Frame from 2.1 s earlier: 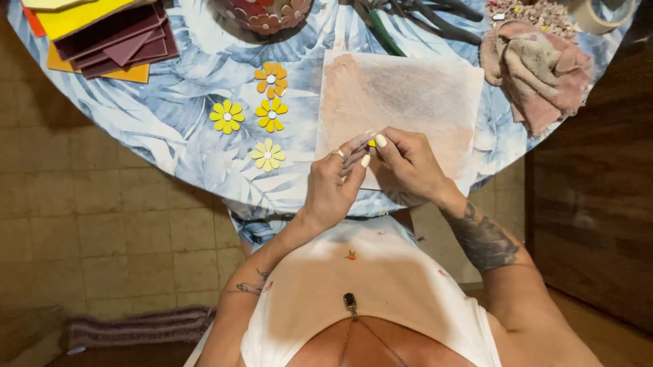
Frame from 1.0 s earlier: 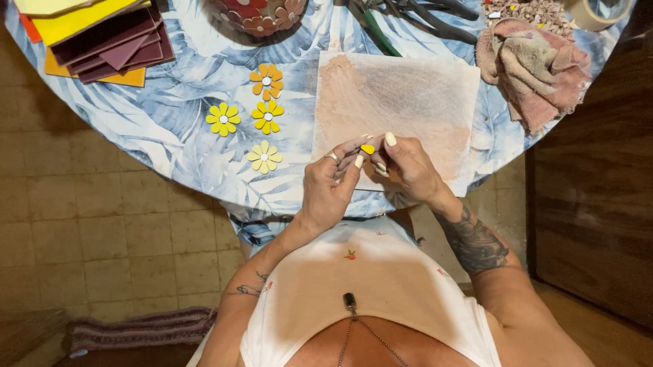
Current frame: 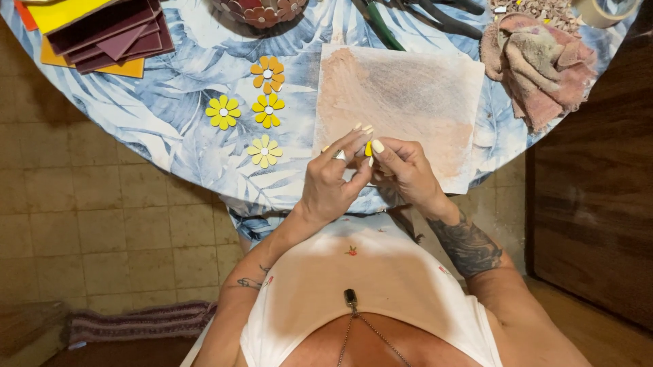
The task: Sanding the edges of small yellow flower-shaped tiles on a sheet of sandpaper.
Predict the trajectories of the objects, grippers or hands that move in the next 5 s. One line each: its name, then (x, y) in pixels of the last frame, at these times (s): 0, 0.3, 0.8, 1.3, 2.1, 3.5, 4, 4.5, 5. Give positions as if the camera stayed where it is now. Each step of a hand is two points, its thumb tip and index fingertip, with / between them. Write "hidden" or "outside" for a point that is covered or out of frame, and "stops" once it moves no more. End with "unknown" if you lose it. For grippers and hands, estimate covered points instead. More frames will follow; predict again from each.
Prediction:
small yellow petal tile: (368, 149) (369, 151) (372, 157) (372, 157) hidden (405, 148) (401, 147) (398, 146) (395, 144)
left hand: (367, 159)/(370, 136) (366, 162)/(372, 135) (371, 167)/(374, 141) (370, 166)/(371, 146) (374, 195)/(369, 161) (386, 173)/(388, 155) (379, 190)/(378, 152) (383, 195)/(378, 154) (388, 158)/(397, 131)
right hand: (369, 145)/(370, 166) (374, 145)/(373, 164) (374, 156)/(375, 167) (369, 155)/(372, 172) (398, 156)/(405, 155) (412, 144)/(420, 160) (373, 124)/(384, 123) (431, 161)/(435, 158) (405, 138)/(398, 158)

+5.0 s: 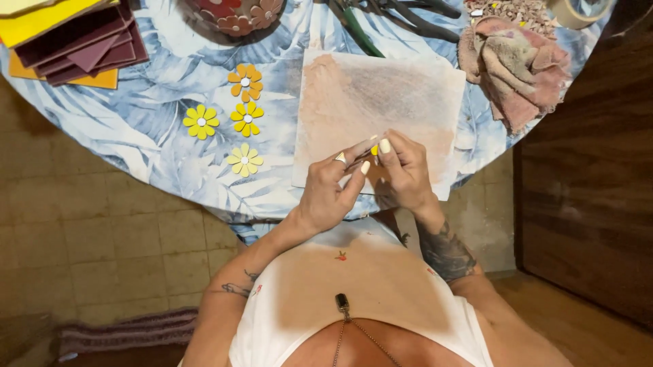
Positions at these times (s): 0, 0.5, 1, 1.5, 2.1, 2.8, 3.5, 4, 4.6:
small yellow petal tile: (374, 150) (375, 150) (320, 133) (266, 117) (253, 118) (246, 116) stops
left hand: (366, 166)/(374, 139) (361, 163)/(372, 141) (233, 182)/(235, 160) (182, 151)/(175, 132) (179, 147)/(173, 129) (185, 150)/(177, 129) (185, 151)/(180, 131) (216, 145)/(215, 137) (225, 144)/(222, 136)
right hand: (382, 145)/(377, 164) (380, 139)/(378, 163) (283, 131)/(289, 126) (295, 120)/(301, 108) (259, 126)/(262, 117) (255, 122)/(256, 115) (254, 122)/(256, 114) (243, 127)/(256, 118) (243, 126)/(257, 118)

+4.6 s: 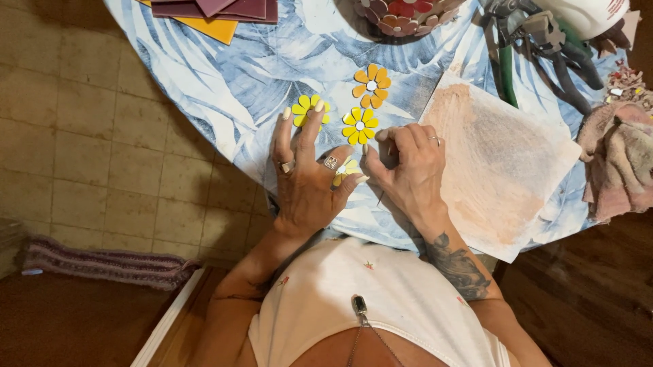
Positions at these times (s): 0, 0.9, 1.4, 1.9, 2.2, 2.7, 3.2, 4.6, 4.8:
small yellow petal tile: (371, 122) (371, 122) (371, 122) (371, 122) (371, 122) (373, 121) (390, 123) (489, 231) (497, 239)
left hand: (362, 172)/(346, 152) (363, 170)/(348, 151) (359, 170)/(343, 150) (360, 170)/(345, 148) (346, 189)/(338, 153) (322, 193)/(321, 155) (322, 192)/(323, 155) (503, 251)/(507, 239) (502, 257)/(522, 249)
right hand: (366, 145)/(384, 141) (367, 146)/(382, 141) (366, 146)/(383, 142) (367, 146)/(382, 142) (388, 138)/(394, 129) (379, 126)/(386, 115) (396, 129)/(403, 118) (512, 235)/(495, 249) (526, 246)/(503, 255)

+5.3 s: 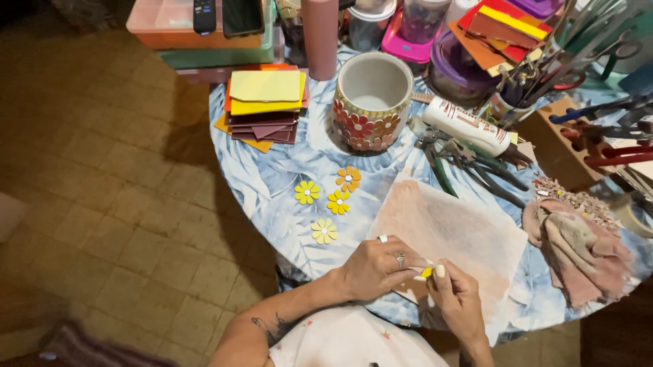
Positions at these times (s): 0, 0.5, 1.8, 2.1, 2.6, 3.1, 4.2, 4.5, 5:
small yellow petal tile: (426, 272) (428, 265) hidden hidden hidden hidden hidden hidden (458, 271)
left hand: (419, 272)/(428, 263) (419, 265)/(417, 261) (409, 313)/(419, 273) (409, 314)/(420, 272) (406, 322)/(419, 274) (403, 327)/(420, 275) (408, 326)/(420, 274) (410, 330)/(421, 275) (439, 282)/(449, 263)
right hand: (437, 267)/(433, 292) (433, 266)/(433, 272) (430, 245)/(435, 247) (436, 257)/(442, 258) (468, 295)/(472, 301) (439, 255)/(442, 258) (398, 191)/(400, 192) (499, 307)/(497, 308) (462, 270)/(457, 284)

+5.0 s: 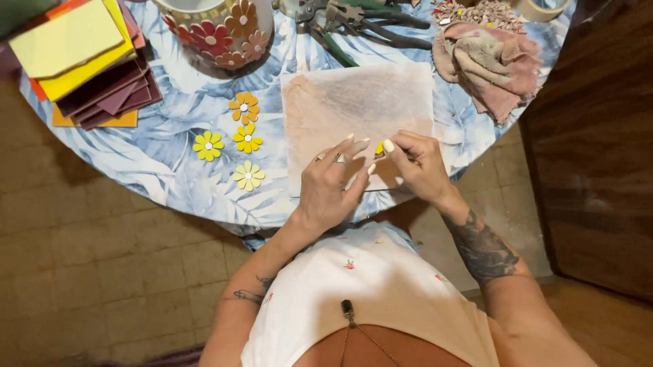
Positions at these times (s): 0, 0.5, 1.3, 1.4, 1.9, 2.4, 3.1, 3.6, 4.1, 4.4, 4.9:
small yellow petal tile: (380, 149) (375, 143) (367, 153) (367, 154) (362, 158) hidden hidden hidden hidden hidden (349, 137)
left hand: (367, 169)/(367, 146) (376, 163)/(369, 141) (363, 163)/(362, 150) (363, 162)/(361, 149) (360, 166)/(360, 155) (359, 208)/(356, 166) (365, 215)/(355, 166) (363, 221)/(352, 168) (366, 224)/(354, 169) (368, 201)/(359, 154) (339, 138)/(353, 125)
right hand: (384, 146)/(387, 161) (381, 148)/(375, 161) (373, 155)/(383, 175) (377, 149)/(380, 164) (363, 153)/(373, 172) (405, 165)/(412, 167) (387, 153)/(392, 150) (404, 168)/(412, 166) (356, 142)/(363, 139) (415, 130)/(422, 135) (355, 134)/(353, 150)

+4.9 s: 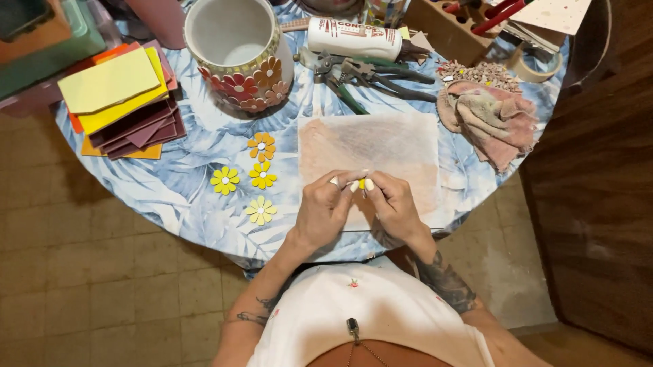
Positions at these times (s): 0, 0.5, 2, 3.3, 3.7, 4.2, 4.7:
small yellow petal tile: (361, 185) (363, 184) (377, 163) (321, 174) (318, 177) (313, 182) hidden
left hand: (352, 185)/(365, 175) (351, 187)/(360, 180) (366, 181)/(368, 152) (319, 180)/(318, 167) (315, 181)/(315, 171) (314, 186)/(311, 179) (331, 217)/(329, 194)
right hand: (367, 182)/(364, 195) (368, 180)/(366, 195) (384, 154)/(379, 174) (322, 171)/(326, 191) (319, 170)/(323, 193) (314, 179)/(317, 195) (323, 147)/(330, 149)

